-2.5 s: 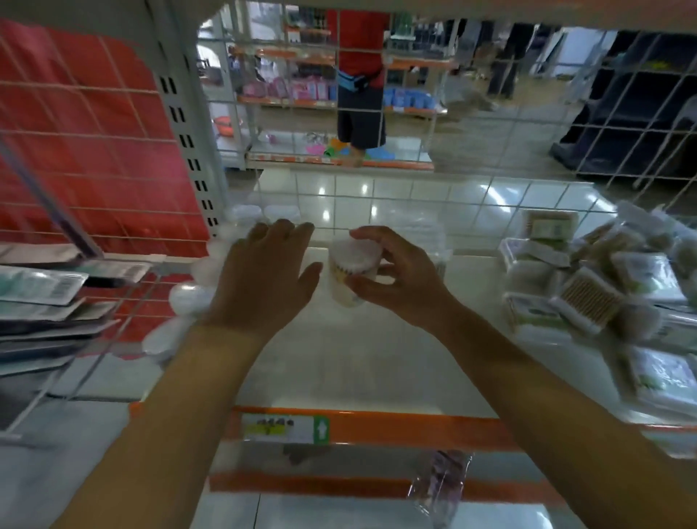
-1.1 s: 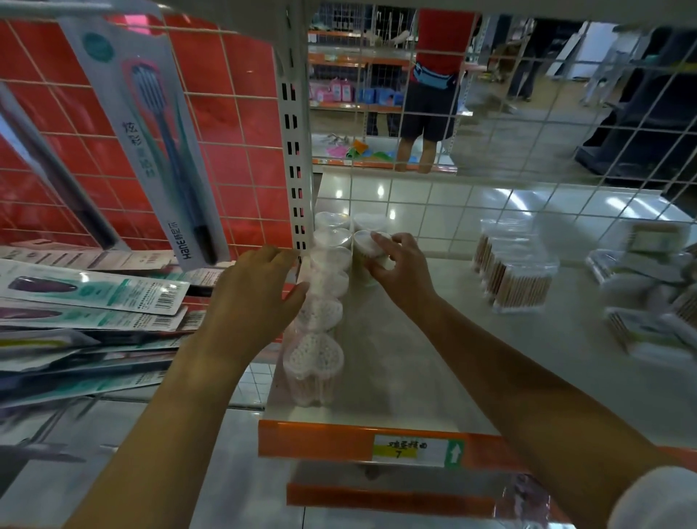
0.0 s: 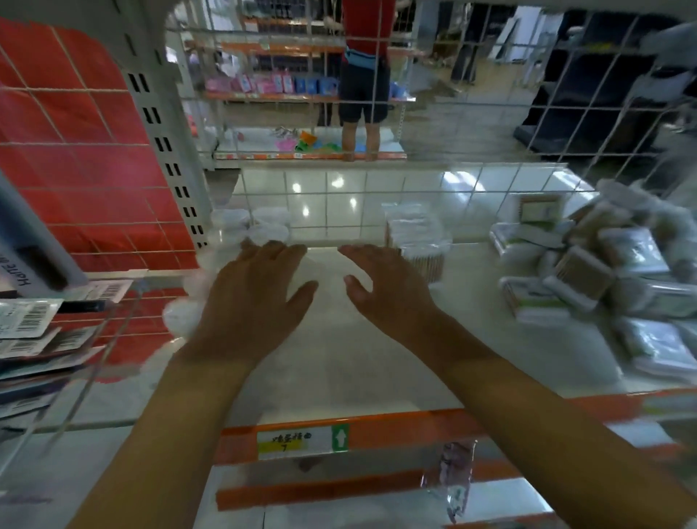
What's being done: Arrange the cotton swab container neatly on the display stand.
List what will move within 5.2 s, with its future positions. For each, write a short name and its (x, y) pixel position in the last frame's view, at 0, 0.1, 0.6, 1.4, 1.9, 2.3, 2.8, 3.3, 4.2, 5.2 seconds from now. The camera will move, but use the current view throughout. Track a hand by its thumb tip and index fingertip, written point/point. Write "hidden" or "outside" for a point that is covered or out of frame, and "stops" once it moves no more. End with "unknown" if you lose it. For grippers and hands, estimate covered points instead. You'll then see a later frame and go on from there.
green-label cotton swab bag: (534, 300) (534, 300) (533, 299) (532, 297) (557, 302) (585, 308) (604, 310) (611, 315) (606, 297) (458, 297)
left hand: (313, 284)/(297, 257) (351, 283)/(331, 258) (488, 304)/(473, 277) (508, 323)/(492, 293) (521, 324)/(505, 290) (552, 323)/(558, 304) (601, 321)/(564, 306) (608, 326)/(573, 286) (590, 304)/(569, 295) (467, 314)/(446, 301)
right hand: (344, 271)/(337, 237) (376, 279)/(368, 248) (515, 301)/(502, 275) (520, 306)/(514, 269) (549, 298)/(528, 264) (574, 299)/(563, 260) (590, 302)/(598, 251) (588, 317)/(586, 293) (671, 305)/(601, 292) (461, 286)/(464, 276)

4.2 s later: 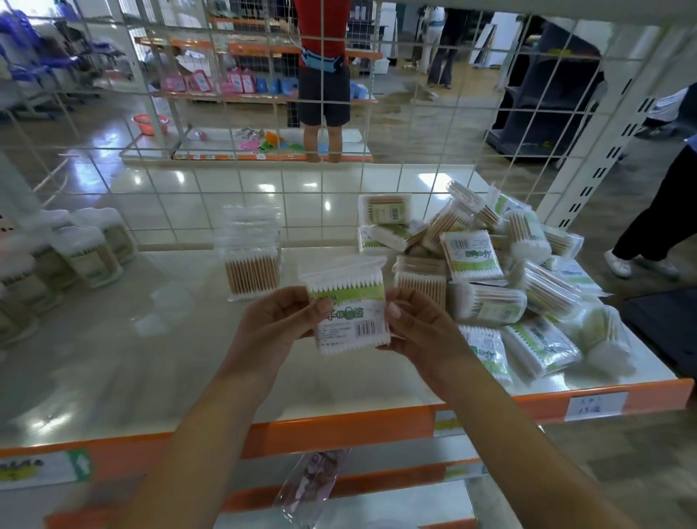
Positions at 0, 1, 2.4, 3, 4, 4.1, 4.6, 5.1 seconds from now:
green-label cotton swab bag: (348, 305) (198, 307) (250, 282) (250, 275) stops
green-label cotton swab bag: (484, 353) (484, 353) (484, 353) (484, 353) (467, 352) (469, 352) (470, 359) (471, 335)
left hand: (341, 313)/(334, 303) (211, 325)/(194, 311) (211, 330)/(217, 315) (301, 322)/(303, 297) (453, 356)/(451, 343) (450, 354)/(447, 343) (447, 355)/(441, 332) (467, 361)/(461, 341)
right hand: (390, 314)/(380, 299) (205, 294)/(218, 283) (263, 273)/(272, 254) (312, 315)/(315, 285) (469, 356)/(458, 310) (466, 359)/(459, 317) (472, 362)/(460, 335) (470, 328)/(491, 309)

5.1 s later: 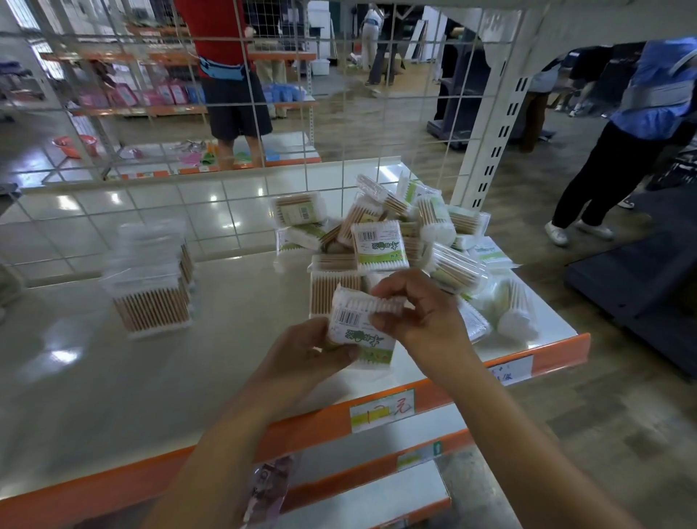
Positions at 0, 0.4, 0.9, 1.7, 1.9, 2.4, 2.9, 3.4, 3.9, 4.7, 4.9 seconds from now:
green-label cotton swab bag: (364, 326) (341, 330) (334, 320) (304, 290) (274, 305) (201, 316) (158, 314) (152, 318) stops
left hand: (365, 353)/(363, 333) (339, 336)/(340, 320) (331, 329)/(323, 298) (296, 325)/(287, 309) (266, 326)/(278, 317) (155, 349)/(170, 337) (69, 402)/(78, 381) (85, 405)/(91, 386) (103, 350)/(114, 345) (314, 318)/(314, 314) (360, 303)/(358, 299)
right hand: (369, 319)/(377, 298) (366, 314)/(373, 276) (346, 335)/(348, 300) (326, 298)/(325, 286) (293, 287)/(278, 297) (220, 302)/(211, 294) (164, 305)/(155, 281) (161, 304)/(156, 294) (164, 312)/(159, 291) (364, 303)/(345, 293) (412, 292)/(394, 277)

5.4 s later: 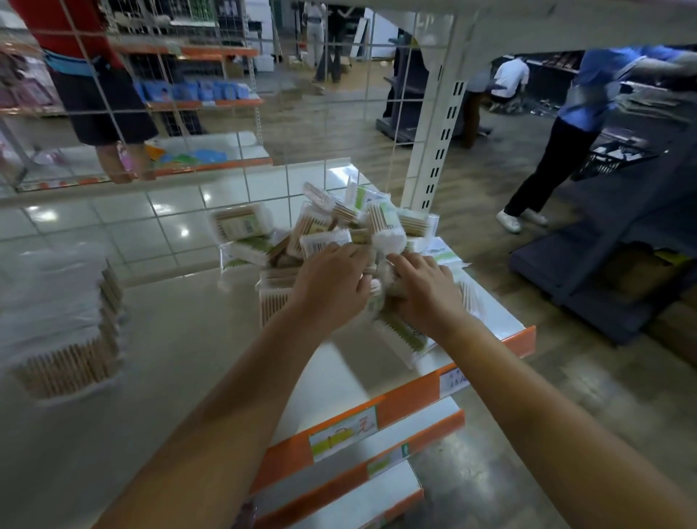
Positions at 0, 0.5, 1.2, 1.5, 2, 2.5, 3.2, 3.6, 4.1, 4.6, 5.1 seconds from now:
clear cotton swab tub: (405, 273) (403, 251) (288, 279) (249, 283) (215, 302) (206, 302) outside outside outside outside outside
left hand: (369, 265)/(371, 246) (363, 269)/(365, 245) (291, 332)/(284, 272) (259, 334)/(251, 274) (216, 277)/(196, 204) (180, 326)/(201, 286) outside outside outside outside outside
right hand: (396, 299)/(390, 252) (399, 272)/(402, 227) (288, 276)/(291, 226) (245, 281)/(265, 224) (230, 335)/(244, 263) (215, 336)/(241, 256) outside outside outside outside outside

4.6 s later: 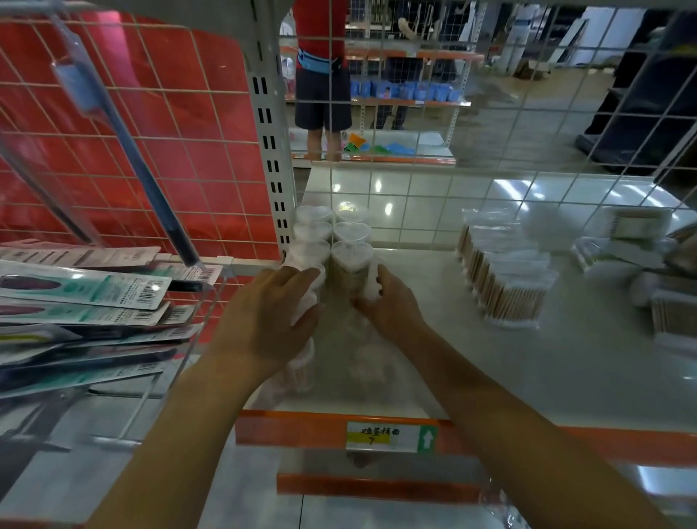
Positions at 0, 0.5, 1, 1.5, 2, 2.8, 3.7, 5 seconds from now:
clear cotton swab tub: outside outside outside outside outside outside outside (480, 240)
left hand: (320, 308)/(312, 280) (422, 306)/(401, 277) (571, 335)/(568, 296) outside outside outside outside (510, 253)/(488, 202)
right hand: (347, 293)/(373, 265) (426, 294)/(435, 246) (606, 308)/(608, 261) outside outside outside outside (573, 282)/(566, 227)

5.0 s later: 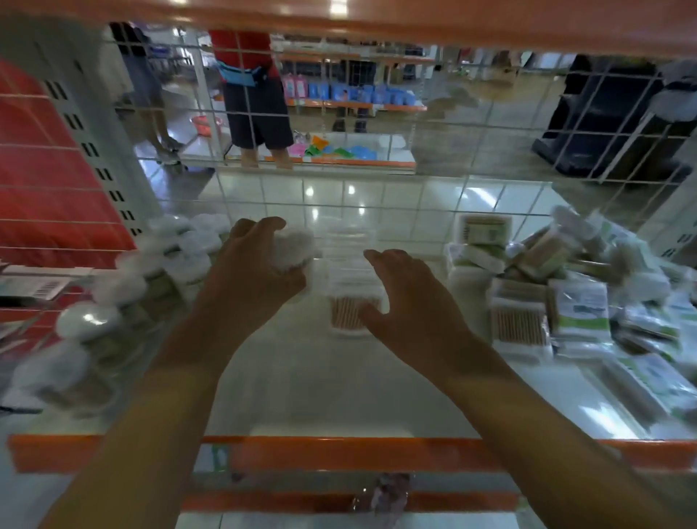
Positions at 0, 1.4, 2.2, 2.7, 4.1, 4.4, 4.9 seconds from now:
clear cotton swab tub: (289, 251) (188, 294) (177, 298) (177, 298) hidden hidden hidden
green-label cotton swab bag: (579, 309) (579, 309) (579, 309) (579, 309) (579, 312) (591, 315) (617, 308)
left hand: (304, 265)/(286, 213) (182, 293)/(172, 276) (248, 331)/(240, 290) (381, 329)/(372, 291) (503, 356)/(500, 337) (531, 328)/(529, 304) (610, 341)/(600, 314)
right hand: (356, 293)/(359, 238) (176, 331)/(195, 283) (250, 311)/(261, 266) (387, 318)/(390, 272) (603, 326)/(595, 284) (601, 315)/(603, 289) (629, 302)/(653, 275)

